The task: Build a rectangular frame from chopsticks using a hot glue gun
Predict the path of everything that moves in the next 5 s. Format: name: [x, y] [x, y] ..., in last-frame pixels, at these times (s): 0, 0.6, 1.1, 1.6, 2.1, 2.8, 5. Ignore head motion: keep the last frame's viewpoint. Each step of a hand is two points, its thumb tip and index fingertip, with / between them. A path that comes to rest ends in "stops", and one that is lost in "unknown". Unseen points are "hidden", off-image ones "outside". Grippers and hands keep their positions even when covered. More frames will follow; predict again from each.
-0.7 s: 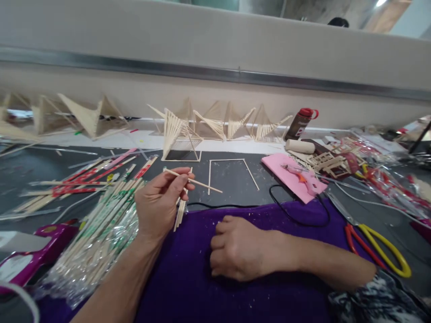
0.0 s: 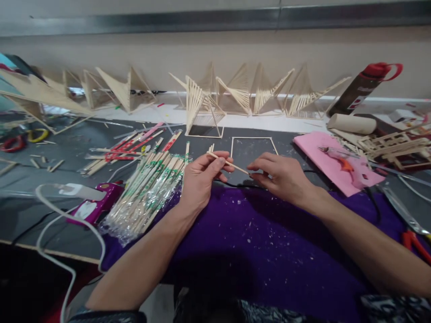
single wooden chopstick: [229, 164] [258, 155] [254, 178] [253, 177] [256, 176] [249, 166] [257, 181]
left hand: [225, 161]/[228, 155] [229, 158]/[233, 155] [232, 159]/[230, 160] [232, 161]/[230, 162] [233, 162]/[230, 163] [233, 157]/[229, 159] [255, 184]/[253, 181]
right hand: [254, 175]/[249, 170] [275, 162]/[269, 159] [264, 177]/[261, 178] [264, 176]/[260, 178] [265, 175]/[264, 178] [268, 171]/[264, 172] unknown

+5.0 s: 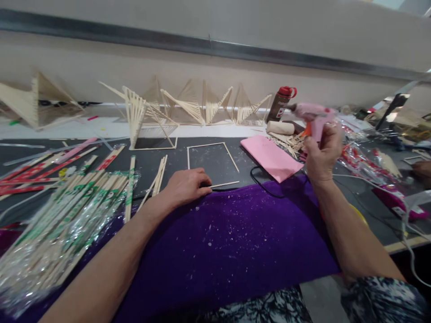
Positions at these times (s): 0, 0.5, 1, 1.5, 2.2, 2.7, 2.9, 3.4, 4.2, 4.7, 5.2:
single wooden chopstick: [214, 186] [214, 184] [211, 174] [211, 174] [211, 175] [211, 175] [210, 176] [210, 177] [210, 176] [211, 173] [211, 165]
pink hot glue gun: hidden [264, 149] [263, 156] [260, 157] [259, 158] [260, 158] [259, 159] [258, 159] [258, 160] [262, 156] [268, 153]
left hand: [211, 189]/[210, 187] [211, 185]/[213, 184] [208, 177]/[208, 178] [208, 177]/[207, 178] [207, 178]/[206, 180] [207, 178]/[206, 181] [207, 178]/[205, 182] [208, 179]/[206, 182] [208, 178]/[206, 181] [208, 177]/[207, 178] [204, 171]/[208, 170]

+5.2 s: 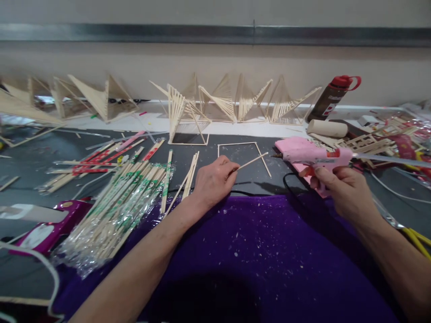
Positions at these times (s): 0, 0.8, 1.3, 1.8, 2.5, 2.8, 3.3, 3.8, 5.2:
single wooden chopstick: [244, 165] [229, 157] [231, 157] [230, 156] [229, 156] [230, 157] [231, 157] [230, 157] [227, 156]
pink hot glue gun: [318, 160] [296, 174] [295, 173] [294, 175] [296, 173] [296, 173] [293, 174] [293, 175] [288, 182]
left hand: [237, 172]/[240, 170] [234, 159]/[237, 155] [236, 161]/[239, 157] [236, 161]/[239, 157] [234, 160]/[238, 157] [236, 162]/[240, 159] [238, 163]/[242, 160] [238, 163]/[241, 160] [234, 161]/[238, 158]
right hand: [315, 170]/[312, 180] [294, 187]/[294, 200] [292, 186]/[292, 198] [292, 188]/[299, 204] [294, 186]/[299, 201] [293, 186]/[299, 201] [292, 188]/[299, 203] [291, 189]/[297, 202] [288, 194]/[288, 203]

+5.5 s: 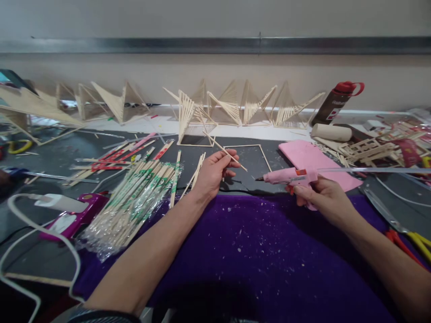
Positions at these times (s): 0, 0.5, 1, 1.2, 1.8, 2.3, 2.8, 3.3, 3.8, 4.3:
single wooden chopstick: [228, 153] [229, 153] [232, 152] [232, 153] [233, 153] [229, 149] [226, 150] [213, 143] [223, 147] [227, 149]
pink hot glue gun: [296, 178] [328, 156] [331, 154] [337, 153] [337, 155] [387, 140] [371, 147] [403, 137] [348, 155] [323, 165]
left hand: [233, 157]/[237, 154] [235, 157]/[238, 155] [239, 158]/[241, 156] [238, 157]/[241, 156] [239, 158]/[241, 155] [240, 159]/[242, 157] [235, 157]/[238, 155] [220, 148]/[222, 145] [228, 150]/[231, 148] [234, 154]/[237, 151]
right hand: [295, 188]/[296, 196] [330, 163]/[326, 166] [338, 158]/[334, 159] [334, 163]/[340, 163] [338, 158]/[340, 158] [396, 144]/[377, 145] [388, 147]/[378, 147] [418, 144]/[400, 145] [348, 161]/[350, 157] [327, 171]/[331, 165]

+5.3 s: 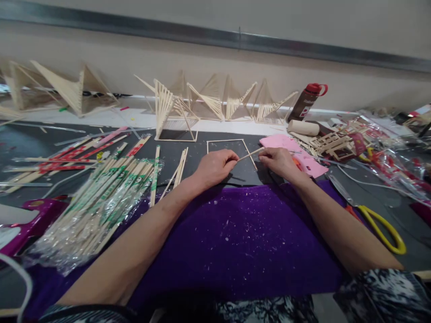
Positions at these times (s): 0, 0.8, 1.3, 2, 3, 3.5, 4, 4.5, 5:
single wooden chopstick: [245, 157] [235, 167] [235, 171] [231, 175] stops
left hand: [235, 163]/[239, 163] [231, 167]/[234, 168] [209, 158]/[209, 160] [211, 166]/[206, 167] stops
right hand: [262, 158]/[258, 160] [246, 166]/[241, 164] [246, 169]/[243, 171] [242, 176]/[236, 175] [240, 176]/[238, 177] [240, 175]/[237, 176] [238, 177]/[235, 176] [240, 176]/[238, 176] [239, 174]/[239, 176]

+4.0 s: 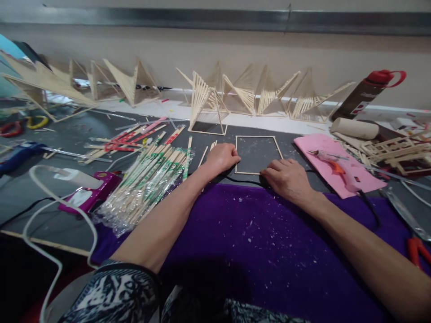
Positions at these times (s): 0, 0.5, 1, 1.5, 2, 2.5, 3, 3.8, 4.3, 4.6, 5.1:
left hand: [239, 159]/[235, 159] [238, 159]/[235, 159] [238, 159]/[235, 159] [238, 159]/[235, 160] [240, 157]/[234, 158] [241, 157]/[236, 159] [240, 167]/[237, 160] stops
right hand: [267, 175]/[263, 174] [269, 174]/[267, 174] [269, 172]/[268, 174] [267, 173]/[262, 173] [265, 170]/[264, 172] [286, 155]/[278, 152] [296, 170]/[286, 163] [290, 169]/[286, 172] [291, 170]/[284, 166] [296, 169]/[285, 164] [293, 172]/[286, 168]

